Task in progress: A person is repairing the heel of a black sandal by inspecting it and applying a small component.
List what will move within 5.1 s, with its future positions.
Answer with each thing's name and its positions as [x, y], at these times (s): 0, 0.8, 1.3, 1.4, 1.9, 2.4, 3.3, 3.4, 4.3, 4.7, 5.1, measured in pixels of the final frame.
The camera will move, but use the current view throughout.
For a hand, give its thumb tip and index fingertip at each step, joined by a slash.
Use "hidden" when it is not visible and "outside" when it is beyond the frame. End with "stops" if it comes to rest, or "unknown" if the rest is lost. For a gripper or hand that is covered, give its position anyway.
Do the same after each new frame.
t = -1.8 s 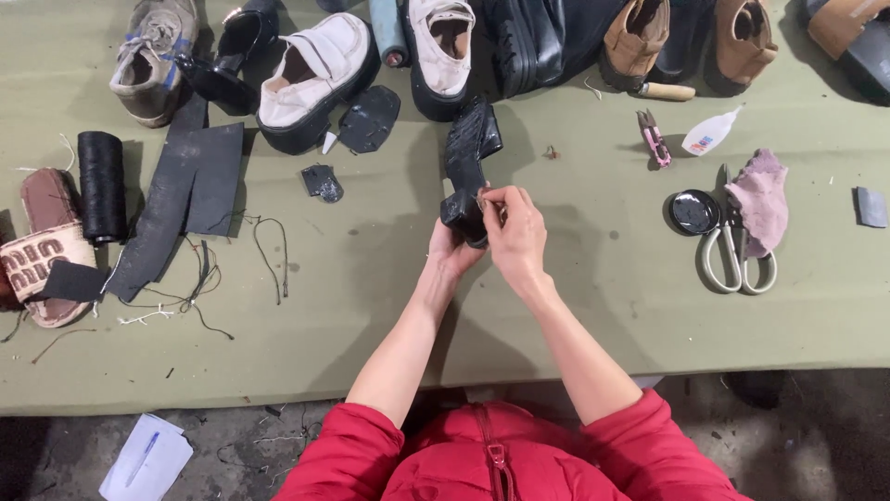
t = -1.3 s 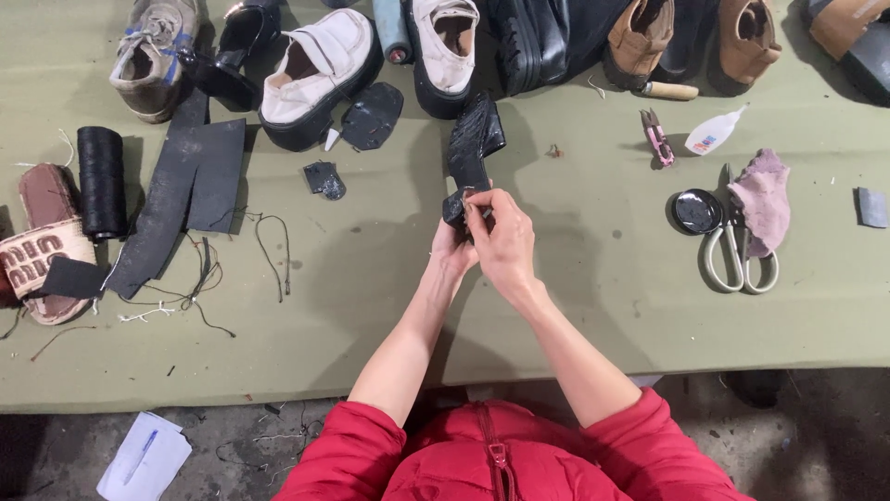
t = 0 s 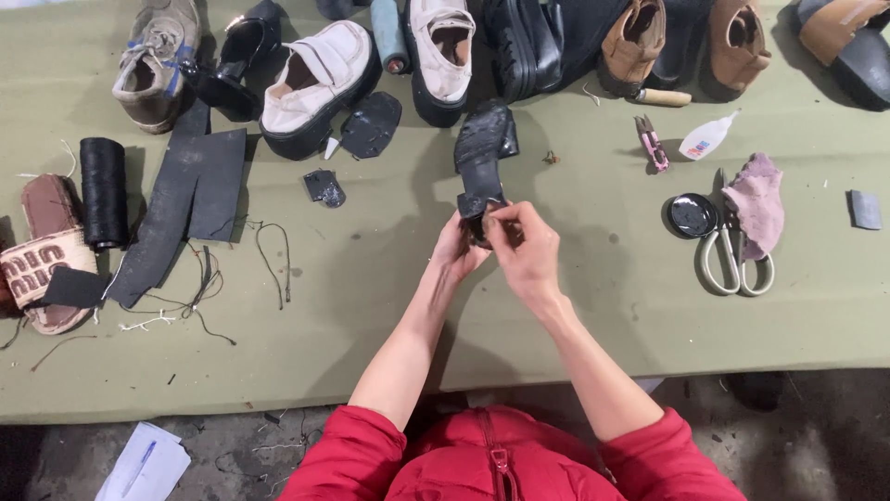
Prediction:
black heeled sandal: [481, 170] [492, 177] [499, 179] [500, 179] [495, 172] [490, 176] [492, 177] [492, 172] [467, 180] [464, 170] [465, 168]
small brown polish sponge: [492, 209] [530, 226] [577, 195] [563, 192] [519, 208] [547, 198] [567, 215] [568, 222] [543, 108] [499, 115] [511, 105]
left hand: [476, 198]/[495, 196] [498, 194]/[507, 200] [521, 202]/[517, 199] [521, 199]/[517, 195] [506, 192]/[503, 193] [504, 196]/[499, 190] [507, 203]/[502, 192] [503, 204]/[501, 193] [446, 196]/[481, 211] stops
right hand: [494, 221]/[497, 218] [518, 231]/[536, 213] [573, 205]/[588, 193] [558, 213]/[561, 202] [515, 223]/[513, 217] [548, 213]/[542, 207] [571, 226]/[568, 217] [572, 234]/[571, 225] [547, 127]/[548, 112] [493, 130]/[497, 130] [511, 118]/[514, 118]

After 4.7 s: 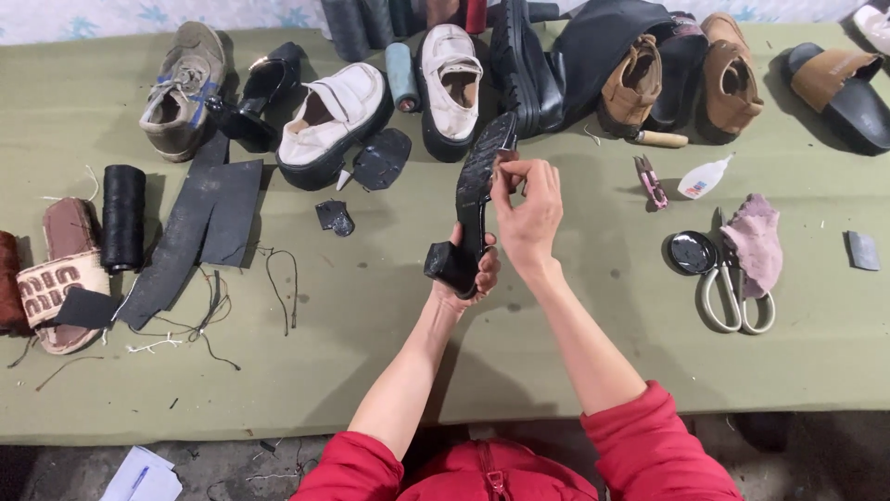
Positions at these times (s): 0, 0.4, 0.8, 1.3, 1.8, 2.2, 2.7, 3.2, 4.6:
black heeled sandal: [471, 206] [472, 204] [466, 209] [455, 202] [453, 200] [458, 208] [446, 199] [461, 206] [469, 203]
small brown polish sponge: [506, 157] [518, 149] [510, 155] [490, 159] [480, 190] [482, 177] [485, 159] hidden [514, 157]
left hand: [455, 226]/[493, 239] [455, 227]/[489, 241] [452, 229]/[472, 243] [443, 225]/[450, 244] [439, 225]/[444, 247] [442, 234]/[450, 259] [435, 222]/[445, 235] [447, 228]/[457, 248] [452, 221]/[483, 236]
right hand: [501, 171]/[505, 171] [518, 160]/[520, 161] [514, 164]/[511, 161] [490, 167]/[490, 167] [481, 183]/[480, 182] [480, 184]/[483, 177] [496, 170]/[495, 163] [483, 191]/[483, 181] [523, 167]/[521, 152]

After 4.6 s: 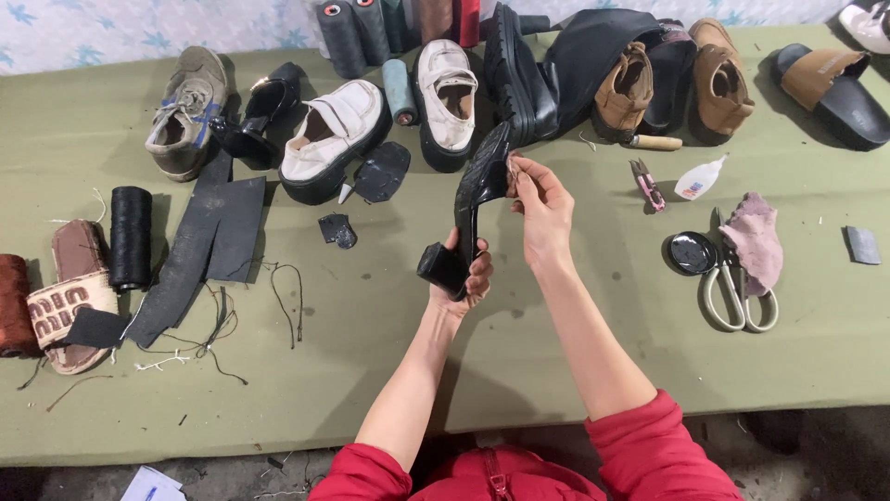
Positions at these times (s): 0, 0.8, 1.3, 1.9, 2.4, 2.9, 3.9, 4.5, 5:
black heeled sandal: [469, 212] [484, 218] [484, 214] [510, 233] [515, 223] [514, 204] [512, 196] [522, 203] [514, 206]
small brown polish sponge: [512, 166] [533, 172] [612, 213] [688, 245] [696, 238] [565, 172] [558, 167] [533, 176] [516, 175]
left hand: [453, 231]/[484, 244] [466, 234]/[507, 256] [451, 231]/[502, 253] [507, 253]/[505, 277] [511, 267]/[500, 243] [517, 270]/[493, 231] [511, 270]/[486, 226] [515, 273]/[505, 235] [503, 264]/[497, 233]
right hand: [521, 175]/[518, 160] [536, 186]/[537, 179] [614, 211]/[613, 210] [687, 255]/[691, 249] [693, 243]/[696, 237] [568, 190]/[574, 171] [567, 188]/[565, 169] [533, 191]/[533, 177] [520, 192]/[518, 184]

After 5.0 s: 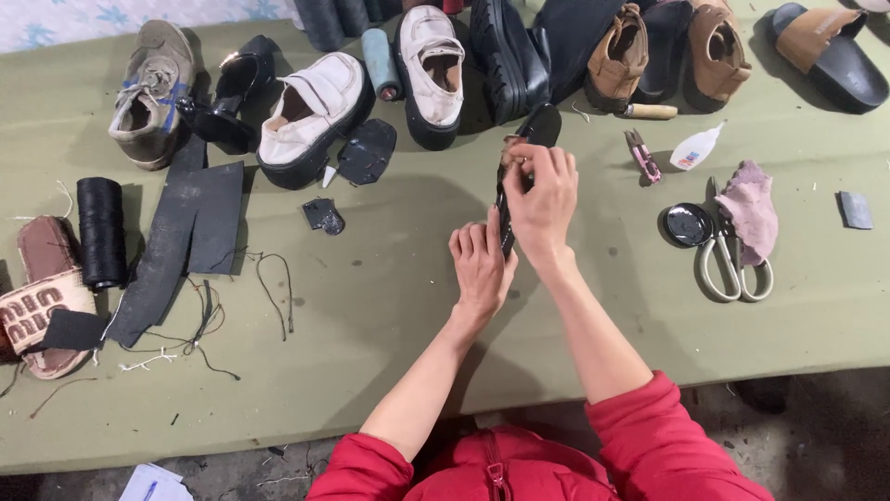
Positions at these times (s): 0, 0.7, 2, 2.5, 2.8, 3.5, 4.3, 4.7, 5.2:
black heeled sandal: [509, 181] [518, 176] [519, 182] [529, 187] [522, 182] [520, 173] [527, 186] [541, 207] [539, 209]
small brown polish sponge: [512, 147] [545, 147] [556, 139] [558, 146] [557, 152] [554, 152] [533, 153] [604, 161] [564, 190]
left hand: [499, 242]/[493, 210] [507, 244]/[491, 209] [524, 247]/[502, 211] [512, 242]/[519, 225] [522, 249]/[503, 209] [504, 248]/[490, 204] [503, 248]/[507, 209] [514, 250]/[526, 223] [513, 255]/[537, 227]
right hand: [516, 165]/[514, 158] [552, 165]/[555, 154] [561, 158]/[559, 135] [566, 158]/[567, 136] [564, 168]/[566, 141] [553, 175]/[593, 130] [537, 171]/[543, 150] [606, 172]/[605, 157] [562, 201]/[568, 196]

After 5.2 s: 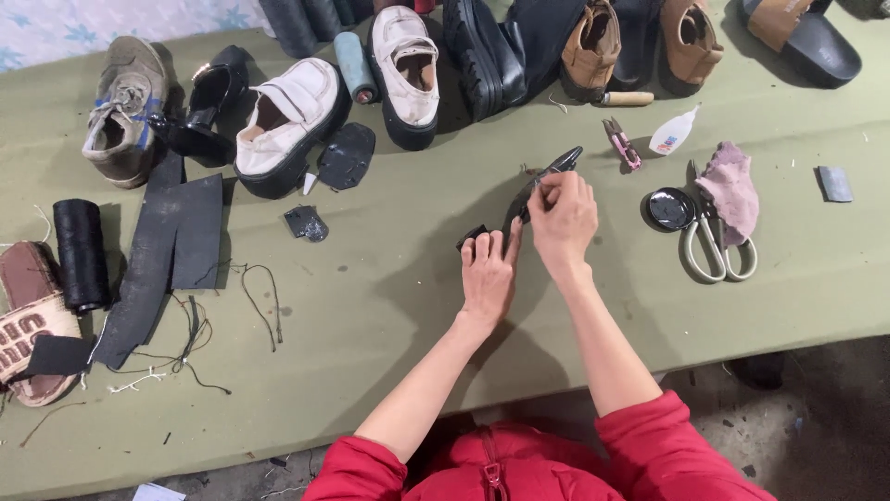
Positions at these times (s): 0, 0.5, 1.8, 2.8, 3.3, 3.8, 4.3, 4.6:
black heeled sandal: [520, 203] [526, 204] [528, 200] [519, 192] [518, 191] [515, 175] [509, 174] [507, 174]
small brown polish sponge: [544, 182] [568, 180] [563, 174] [549, 186] [554, 185] [570, 166] [546, 148] [557, 151]
left hand: [497, 250]/[519, 222] [498, 248]/[520, 223] [494, 245]/[511, 220] [502, 245]/[499, 216] [495, 253]/[488, 217] [505, 233]/[486, 233] [492, 225]/[485, 233] [488, 224]/[485, 233]
right hand: [543, 194]/[548, 189] [569, 188]/[572, 185] [564, 186]/[566, 173] [548, 198]/[562, 179] [558, 197]/[565, 181] [579, 169]/[579, 163] [550, 167]/[549, 151] [560, 171]/[562, 157]

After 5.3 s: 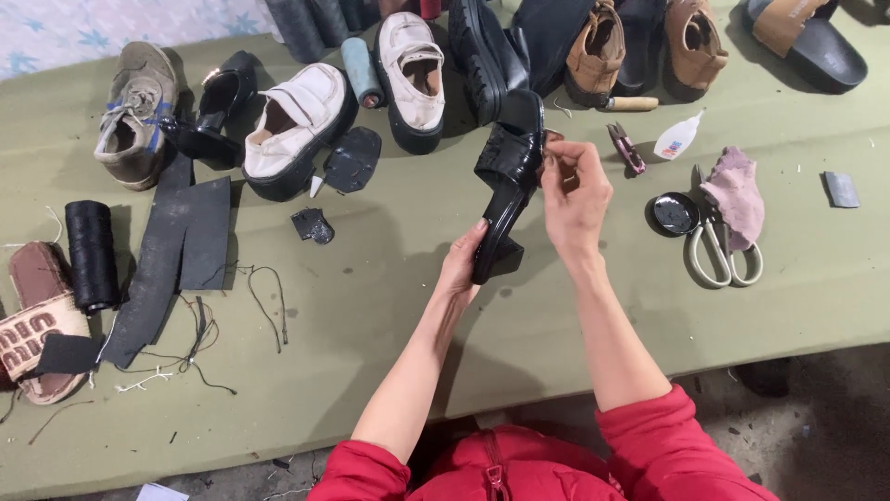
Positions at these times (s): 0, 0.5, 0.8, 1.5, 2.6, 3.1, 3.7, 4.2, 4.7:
black heeled sandal: [508, 186] [506, 187] [504, 190] [513, 193] [500, 187] [487, 183] [485, 191] [493, 193] [493, 194]
small brown polish sponge: [551, 141] [546, 139] [535, 157] [556, 145] [520, 157] [515, 155] [505, 176] [530, 178] [532, 168]
left hand: [490, 218]/[499, 233] [486, 218]/[498, 232] [484, 217]/[497, 231] [514, 239]/[509, 246] [511, 243]/[494, 255] [484, 232]/[472, 245] [481, 243]/[468, 244] [478, 236]/[474, 247] [478, 235]/[476, 244]
right hand: [554, 158]/[551, 151] [554, 159]/[547, 152] [539, 172]/[535, 169] [566, 159]/[559, 153] [518, 172]/[511, 171] [516, 171]/[508, 171] [506, 191]/[505, 185] [527, 194]/[530, 190] [532, 179]/[532, 172]

